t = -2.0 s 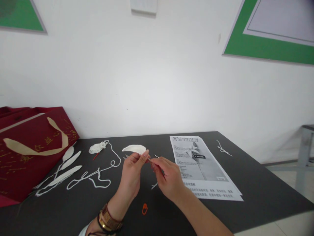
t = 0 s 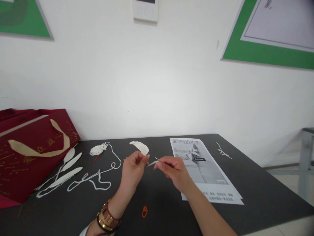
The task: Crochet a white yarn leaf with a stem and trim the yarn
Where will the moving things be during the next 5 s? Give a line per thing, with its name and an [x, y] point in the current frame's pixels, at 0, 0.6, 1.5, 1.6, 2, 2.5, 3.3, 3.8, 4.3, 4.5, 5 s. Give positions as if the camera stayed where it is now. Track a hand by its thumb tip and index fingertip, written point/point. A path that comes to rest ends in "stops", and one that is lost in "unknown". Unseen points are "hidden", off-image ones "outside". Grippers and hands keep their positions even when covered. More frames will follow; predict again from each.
white crocheted leaf with stem: [140, 146] [134, 146] [158, 152] [160, 153] [159, 154] [159, 157] [162, 163] [153, 157] [150, 157] [149, 156] [147, 157]
left hand: [149, 156]/[147, 163] [147, 155]/[145, 158] [158, 165]/[154, 173] [158, 165]/[156, 173] [159, 164]/[156, 171] [160, 163]/[155, 172] [161, 168]/[160, 179] [148, 155]/[152, 155] [151, 152]/[154, 149] [150, 149]/[153, 152] [148, 146]/[152, 152]
right hand: [160, 161]/[156, 168] [142, 183]/[140, 191] [158, 159]/[157, 154] [158, 159]/[159, 160] [157, 159]/[157, 159] [158, 156]/[156, 158] [164, 152]/[160, 152] [154, 156]/[150, 165] [148, 160]/[147, 172] [147, 160]/[146, 173] [143, 167]/[141, 175]

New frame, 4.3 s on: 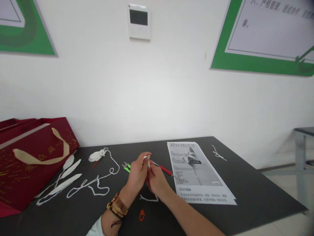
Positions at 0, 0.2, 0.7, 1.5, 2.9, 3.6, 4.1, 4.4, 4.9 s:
white crocheted leaf with stem: [147, 161] [146, 160] [144, 161] [152, 153] [150, 154] [147, 155] [147, 158] [143, 158] [150, 150]
left hand: [148, 156]/[151, 153] [146, 154]/[150, 156] [145, 151]/[149, 156] [154, 158]/[158, 159] [151, 158]/[153, 161] [151, 158]/[154, 162] [149, 155]/[151, 157] [145, 152]/[146, 152] [151, 162]/[152, 164]
right hand: [145, 164]/[144, 176] [144, 164]/[143, 176] [140, 171]/[138, 179] [149, 162]/[146, 173] [148, 163]/[146, 169] [147, 164]/[145, 169] [145, 168]/[142, 174] [141, 176]/[141, 182] [146, 170]/[144, 176]

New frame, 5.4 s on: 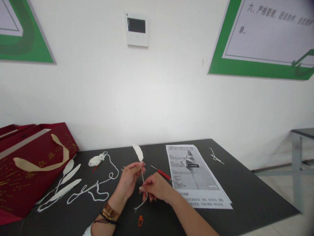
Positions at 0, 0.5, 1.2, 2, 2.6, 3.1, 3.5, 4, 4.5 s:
white crocheted leaf with stem: [138, 152] [143, 153] [150, 158] [160, 158] [158, 171] [153, 154] [167, 182] [144, 150] [154, 155]
left hand: [143, 164]/[144, 164] [145, 165]/[146, 168] [150, 171]/[149, 175] [150, 173]/[150, 176] [147, 178]/[152, 184] [147, 169]/[148, 170] [153, 186]/[157, 194] [142, 164]/[142, 164] [146, 171]/[149, 171]
right hand: [140, 187]/[140, 193] [153, 168]/[152, 174] [159, 161]/[157, 164] [157, 170]/[157, 173] [159, 164]/[158, 167] [159, 170]/[158, 174] [163, 160]/[162, 163] [161, 169]/[161, 174] [154, 167]/[153, 161]

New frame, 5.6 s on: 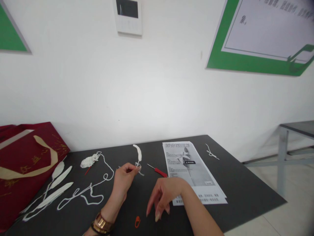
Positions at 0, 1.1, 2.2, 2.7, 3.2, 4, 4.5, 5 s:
white crocheted leaf with stem: [138, 153] [144, 161] [129, 159] [119, 156] [94, 153] [106, 153] [117, 155] [114, 161]
green thread snips: [122, 174] [122, 174] [122, 174] [122, 174] [122, 174] [142, 157] [142, 163] [147, 159]
left hand: [141, 166]/[137, 172] [147, 166]/[146, 174] [143, 171]/[142, 174] [135, 163]/[135, 166] [116, 157]/[115, 159] [126, 160]/[125, 163] [133, 166]/[132, 171] [133, 173]/[131, 176]
right hand: [157, 213]/[150, 212] [139, 177]/[139, 184] [141, 179]/[142, 190] [159, 166]/[158, 160] [153, 166]/[152, 161] [137, 165]/[138, 160] [136, 175]/[139, 176] [140, 163]/[142, 170]

